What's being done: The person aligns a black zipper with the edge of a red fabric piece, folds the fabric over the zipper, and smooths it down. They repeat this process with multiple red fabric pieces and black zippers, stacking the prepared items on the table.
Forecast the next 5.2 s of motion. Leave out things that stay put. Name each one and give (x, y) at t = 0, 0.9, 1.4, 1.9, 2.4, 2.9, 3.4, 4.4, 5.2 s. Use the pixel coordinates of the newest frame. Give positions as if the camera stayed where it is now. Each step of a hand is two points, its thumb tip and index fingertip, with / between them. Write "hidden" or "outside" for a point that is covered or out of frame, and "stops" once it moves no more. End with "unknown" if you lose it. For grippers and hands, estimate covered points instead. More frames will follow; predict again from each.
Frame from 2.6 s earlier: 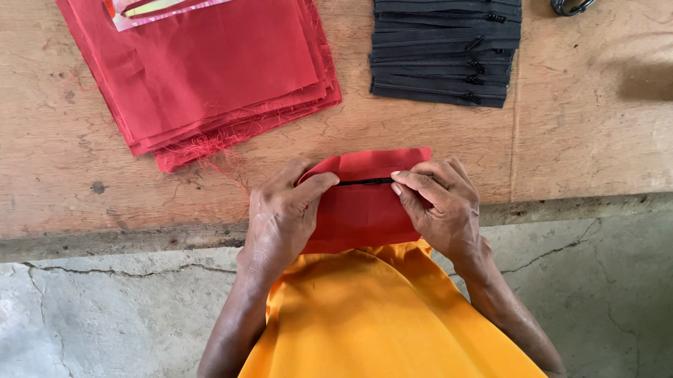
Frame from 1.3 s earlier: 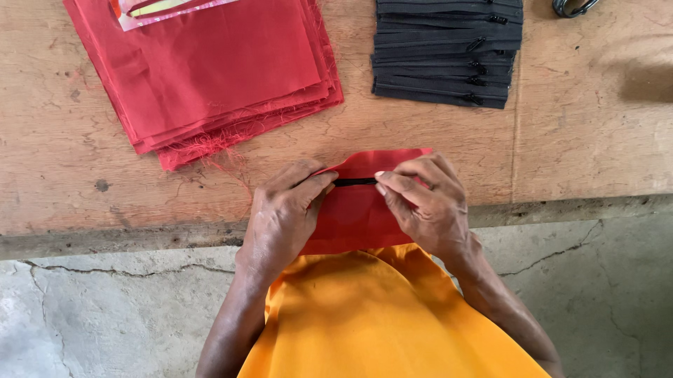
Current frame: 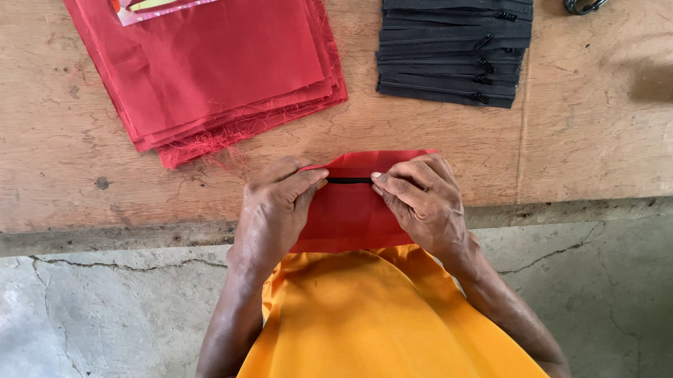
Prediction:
red fabric piece with black zipper: (355, 202) (349, 202) (347, 203) (344, 201) (344, 200) (342, 201) (342, 199) (341, 203) (341, 205)
left hand: (322, 179)/(326, 169) (310, 183)/(325, 170) (294, 190)/(302, 171) (295, 188)/(301, 169) (296, 188)/(300, 170) (288, 191)/(300, 167) (293, 190)/(300, 168) (292, 189)/(285, 168) (301, 193)/(289, 170)
right hand: (375, 187)/(375, 177) (353, 187)/(349, 178) (352, 188)/(350, 179) (351, 185)/(347, 177) (335, 185)/(332, 176) (335, 186)/(331, 177) (323, 189)/(318, 175) (323, 189)/(318, 170) (337, 202)/(316, 167)

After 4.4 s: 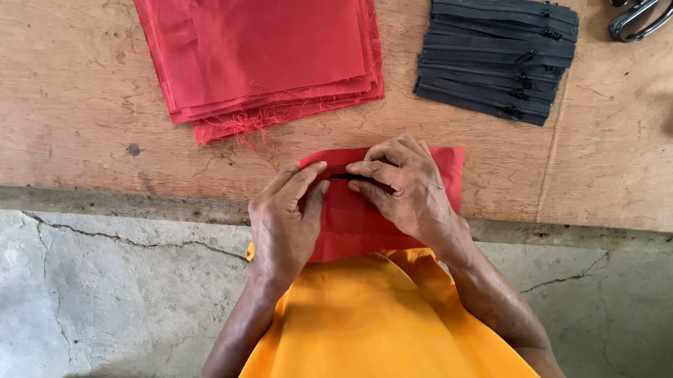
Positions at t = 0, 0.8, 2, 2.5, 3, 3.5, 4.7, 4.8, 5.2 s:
left hand: (324, 182)/(321, 161) (332, 187)/(325, 164) (331, 185)/(319, 168) (323, 187)/(298, 170) (326, 191)/(322, 166) (328, 202)/(330, 176) (321, 188)/(326, 172) (321, 188)/(324, 173) (322, 194)/(327, 178)
right hand: (353, 186)/(351, 167) (365, 201)/(349, 164) (360, 177)/(354, 147) (345, 165)/(354, 149) (363, 191)/(366, 177) (365, 193)/(367, 177) (363, 190)/(361, 179) stops

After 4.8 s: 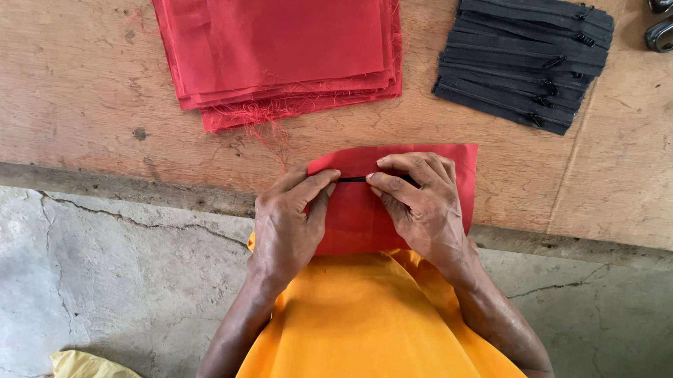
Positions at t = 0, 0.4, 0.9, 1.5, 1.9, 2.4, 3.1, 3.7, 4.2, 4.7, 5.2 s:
red fabric piece with black zipper: (379, 200) (377, 202) (378, 201) (377, 200) (377, 202) (376, 201) (384, 198) (391, 196) (389, 192) (393, 192) (397, 207)
left hand: (330, 185)/(334, 169) (332, 191)/(338, 175) (330, 190)/(336, 173) (334, 196)/(341, 170) (331, 188)/(338, 168) (329, 183)/(326, 167) (351, 185)/(350, 176) (381, 190)/(395, 177) (342, 179)/(341, 177) (348, 174)/(329, 145) (341, 171)/(333, 165)
right hand: (373, 189)/(372, 179) (374, 190)/(373, 179) (375, 191)/(372, 179) (375, 191)/(370, 180) (375, 190)/(370, 180) (366, 189)/(362, 179) (428, 181)/(426, 164) (420, 183)/(415, 169) (447, 181)/(450, 169) (450, 169)/(467, 147) (443, 188)/(471, 127)

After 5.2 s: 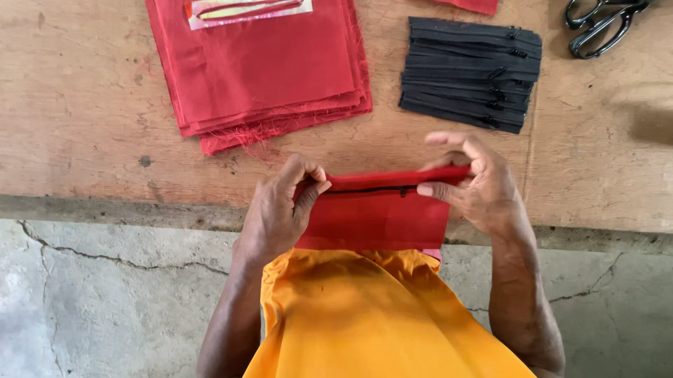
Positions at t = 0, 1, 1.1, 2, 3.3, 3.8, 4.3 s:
red fabric piece with black zipper: (376, 210) (377, 212) (375, 221) (443, 216) outside stops
left hand: (324, 183)/(316, 178) (403, 198)/(395, 185) (396, 204)/(398, 197) (362, 193)/(355, 184) (406, 39)/outside (395, 64)/(389, 7) (468, 116)/(484, 105)
right hand: (415, 191)/(430, 137) (405, 196)/(399, 183) (413, 199)/(409, 185) (506, 186)/(507, 170) outside (533, 60)/(539, 35) (501, 129)/(504, 116)

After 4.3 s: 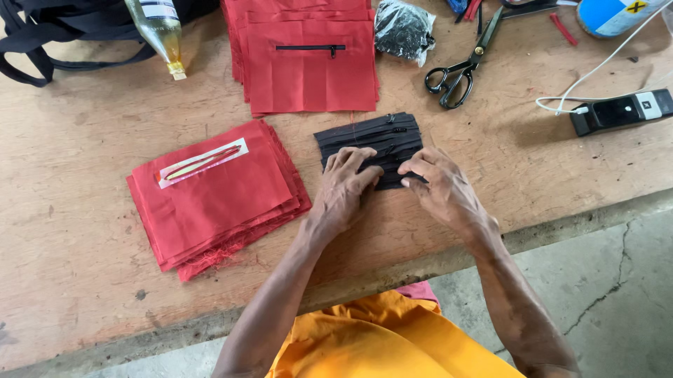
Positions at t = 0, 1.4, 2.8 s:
black zipper: (381, 182) (369, 164) (339, 245)
left hand: (374, 181)/(382, 169) (395, 205)/(373, 177) (336, 249)/(336, 243)
right hand: (407, 181)/(403, 172) (398, 178)/(390, 160) (364, 239)/(372, 224)

